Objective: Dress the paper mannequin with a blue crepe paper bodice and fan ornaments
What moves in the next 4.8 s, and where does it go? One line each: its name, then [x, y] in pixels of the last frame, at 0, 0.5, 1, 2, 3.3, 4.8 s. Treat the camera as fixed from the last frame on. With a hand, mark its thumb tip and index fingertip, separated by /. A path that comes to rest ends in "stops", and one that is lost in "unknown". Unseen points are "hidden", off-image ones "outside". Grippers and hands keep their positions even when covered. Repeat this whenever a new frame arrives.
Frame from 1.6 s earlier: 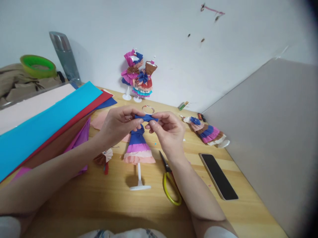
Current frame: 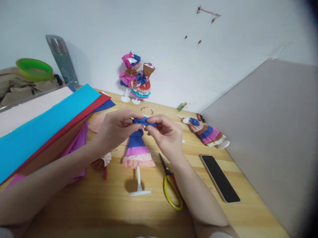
left hand: [142, 126]/[144, 120] [142, 125]/[142, 122] [140, 126]/[146, 124] [144, 127]/[143, 122] [151, 139]/[147, 115] [149, 130]/[146, 122]
right hand: [145, 126]/[145, 124] [146, 126]/[148, 122] [150, 124]/[151, 124] [151, 125]/[153, 126] [151, 123]/[151, 115] [147, 127]/[150, 129]

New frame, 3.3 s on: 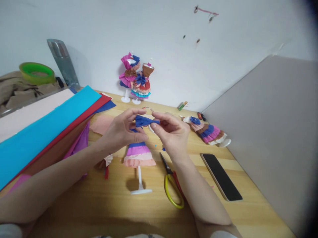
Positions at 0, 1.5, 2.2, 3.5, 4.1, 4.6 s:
folded blue crepe paper strip: [147, 122] [144, 123] [138, 118] [142, 127] [143, 128] [144, 129]
scissors with yellow and red handles: [170, 177] [170, 177] [170, 177] [164, 144] stops
left hand: [150, 138]/[146, 115] [149, 129]/[146, 121] [142, 120]/[140, 125] [148, 128]/[144, 132] [149, 130]/[146, 134] [149, 132]/[146, 134]
right hand: [150, 123]/[150, 115] [147, 126]/[150, 128] [174, 125]/[173, 125] [157, 152]/[160, 138] [159, 149]/[156, 135] [160, 149]/[157, 136]

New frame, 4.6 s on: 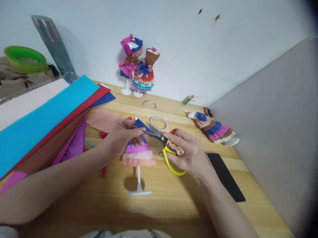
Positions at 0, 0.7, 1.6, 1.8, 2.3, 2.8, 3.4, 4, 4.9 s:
folded blue crepe paper strip: [144, 127] [144, 129] [145, 129] [145, 130] [147, 133] [148, 135] [149, 133] [149, 133] [151, 139]
scissors with yellow and red handles: [166, 144] [166, 144] [166, 143] [166, 144] [166, 145] [167, 145] [166, 144] [168, 150] [164, 150]
left hand: [149, 132]/[146, 134] [149, 132]/[147, 136] [150, 132]/[147, 136] [149, 134]/[148, 138] [151, 136]/[150, 140] [152, 138]/[151, 142] [153, 136]/[150, 141] [151, 137]/[150, 142] [155, 144]/[151, 147]
right hand: [161, 150]/[158, 134] [161, 149]/[158, 135] [164, 147]/[159, 136] [165, 148]/[160, 137] [164, 147]/[159, 137] [164, 144]/[159, 135] [160, 148]/[158, 136] [159, 154]/[161, 142] [153, 154]/[157, 144]

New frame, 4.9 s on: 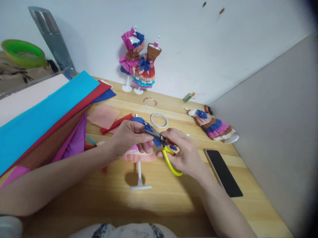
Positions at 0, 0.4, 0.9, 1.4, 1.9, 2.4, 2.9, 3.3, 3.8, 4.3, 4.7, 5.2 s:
folded blue crepe paper strip: [153, 135] [153, 135] [140, 110] [142, 114] [142, 114] [143, 116] [144, 124] [141, 128] [148, 124] [145, 129] [145, 125] [145, 125]
scissors with yellow and red handles: [165, 145] [165, 145] [168, 160] [163, 163] stops
left hand: [157, 140]/[153, 142] [156, 139]/[152, 142] [146, 113]/[141, 117] [149, 116]/[142, 122] [150, 119]/[142, 121] [149, 120]/[142, 123] [152, 129]/[145, 133] [141, 135]/[138, 141] [145, 130]/[133, 138] [141, 131]/[135, 138] [140, 124]/[136, 135] [141, 124]/[140, 133]
right hand: [154, 150]/[158, 140] [155, 149]/[158, 141] [168, 162]/[169, 155] [171, 167]/[166, 161] [154, 144]/[153, 148] [175, 136]/[174, 140] [166, 127]/[161, 118] [141, 125]/[141, 128] [149, 116]/[152, 119] [143, 126]/[145, 128] [146, 124]/[147, 123] [146, 124]/[147, 125]

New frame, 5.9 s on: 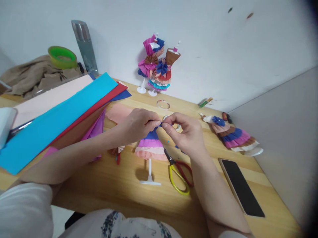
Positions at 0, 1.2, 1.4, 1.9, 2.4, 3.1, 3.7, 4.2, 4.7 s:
folded blue crepe paper strip: [161, 124] [160, 124] [160, 125] [163, 121] [161, 132] [153, 129] [148, 134] [156, 126] [156, 126]
brown and cream pleated paper fan ornament: [117, 149] [117, 149] [117, 149] [117, 149] [121, 148] [126, 147] [126, 143] [124, 135] hidden
left hand: [156, 123]/[155, 132] [155, 122]/[155, 127] [156, 124]/[156, 129] [152, 120]/[152, 124] unknown
right hand: [163, 124]/[163, 128] [160, 125]/[160, 125] [162, 125]/[161, 130] [169, 124]/[169, 131] [167, 134]/[167, 142] [160, 131]/[158, 137] [155, 134]/[154, 139] [165, 129]/[162, 135] [164, 128]/[162, 135]

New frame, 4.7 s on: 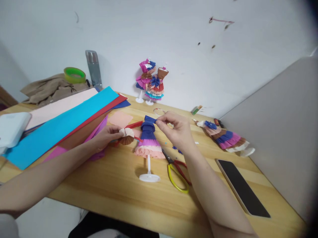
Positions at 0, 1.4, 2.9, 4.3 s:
folded blue crepe paper strip: [152, 120] [130, 139] [123, 159] [132, 149]
right hand: [158, 121]/[157, 127] [135, 139]/[133, 142] [129, 159]/[127, 161] [137, 149]/[135, 153]

